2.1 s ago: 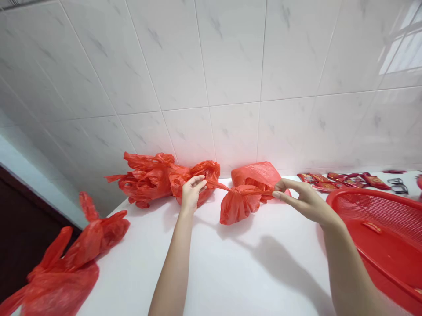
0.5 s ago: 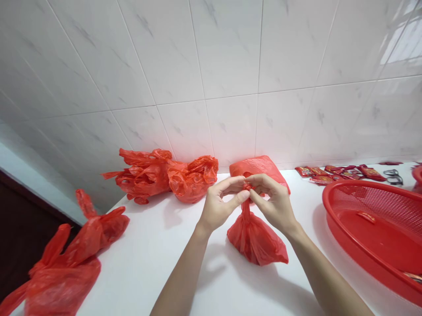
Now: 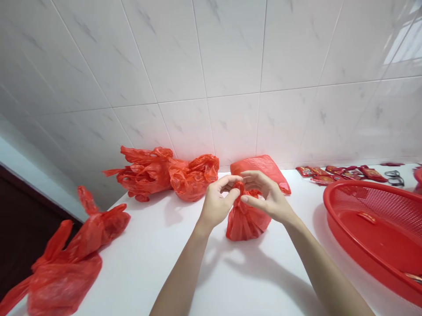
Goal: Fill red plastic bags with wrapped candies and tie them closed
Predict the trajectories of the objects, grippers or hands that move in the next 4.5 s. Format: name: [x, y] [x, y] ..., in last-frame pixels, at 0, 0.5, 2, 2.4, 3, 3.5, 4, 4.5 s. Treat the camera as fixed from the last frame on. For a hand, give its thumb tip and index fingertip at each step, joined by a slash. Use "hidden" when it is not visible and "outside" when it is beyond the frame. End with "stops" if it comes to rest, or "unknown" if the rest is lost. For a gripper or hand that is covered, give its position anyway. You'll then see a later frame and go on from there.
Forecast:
filled red plastic bag with knotted handles: [247, 219] [236, 240] hidden [86, 252] stops
thin open red plastic bag: hidden hidden hidden hidden [254, 185] [265, 195] [258, 237] [223, 237]
left hand: [238, 190]/[244, 181] [227, 179]/[223, 174] unknown
right hand: [241, 197]/[240, 178] [221, 232]/[228, 223] [301, 263]/[287, 250] [271, 252]/[269, 255] [271, 238]/[268, 242] [280, 220]/[279, 208] [276, 228]/[272, 217] [287, 219]/[288, 215]

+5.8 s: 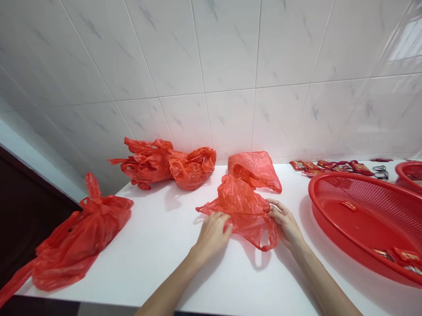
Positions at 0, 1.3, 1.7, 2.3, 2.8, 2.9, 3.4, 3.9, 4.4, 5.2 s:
thin open red plastic bag: [241, 212] [244, 218] [240, 221] [243, 218] [242, 217] [242, 217] [240, 208] [240, 210] [239, 207] [241, 213]
right hand: [267, 212]/[267, 201] [244, 226]/[237, 230] [263, 234]/[270, 236] unknown

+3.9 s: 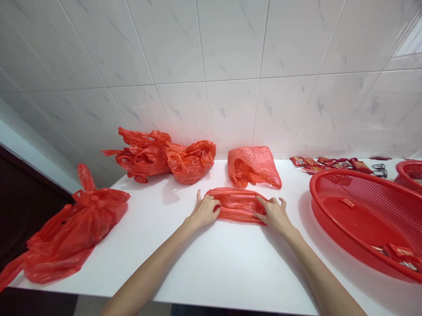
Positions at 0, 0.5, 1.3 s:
left hand: [218, 207]/[221, 209] [221, 204]/[228, 204] [219, 212]/[228, 202]

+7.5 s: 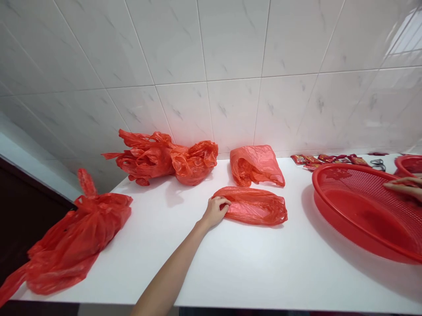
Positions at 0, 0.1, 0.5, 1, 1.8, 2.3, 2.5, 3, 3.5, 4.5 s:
handful of wrapped candies: hidden [388, 188] [260, 201] [243, 201] [250, 203] [252, 201] [249, 204] [248, 206] stops
left hand: [226, 205]/[232, 206] [226, 205]/[232, 206] [227, 211]/[236, 204] [224, 210]/[231, 191] [235, 205]/[236, 200] [234, 201]/[240, 198] [238, 207]/[247, 207] [242, 207]/[246, 205] [242, 207]/[243, 201] [245, 206]/[240, 202]

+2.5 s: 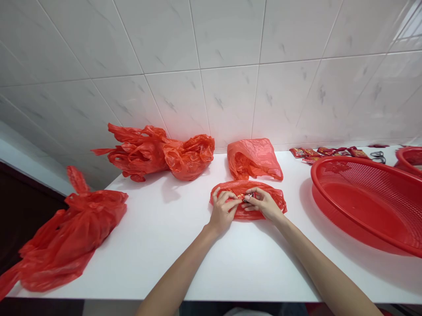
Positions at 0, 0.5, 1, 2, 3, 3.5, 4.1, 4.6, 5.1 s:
handful of wrapped candies: [246, 199] [245, 201] [242, 199] [242, 202] [240, 200] [240, 199] [236, 199] [237, 201] [240, 200]
left hand: [235, 202]/[244, 202] [239, 203]/[243, 201] [239, 202]/[240, 196] [241, 201]/[237, 198] [237, 195]/[237, 203] [239, 197]/[241, 198] [237, 194]/[237, 198] stops
right hand: [245, 197]/[247, 194] [244, 198]/[249, 195] [241, 201]/[246, 196] [242, 203]/[243, 199] [246, 199]/[249, 201] [244, 199]/[248, 203] [252, 194]/[251, 194] [249, 199]/[247, 194] [250, 191]/[249, 191]

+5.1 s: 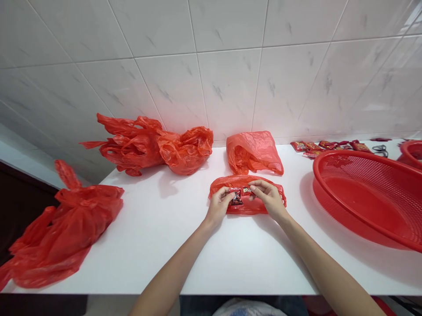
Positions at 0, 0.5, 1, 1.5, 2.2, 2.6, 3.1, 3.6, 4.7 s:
right hand: [250, 186]/[248, 186] [245, 192]/[243, 191] [242, 199]/[243, 191] [242, 200]/[242, 191] [242, 201]/[241, 192] [242, 202]/[242, 193] stops

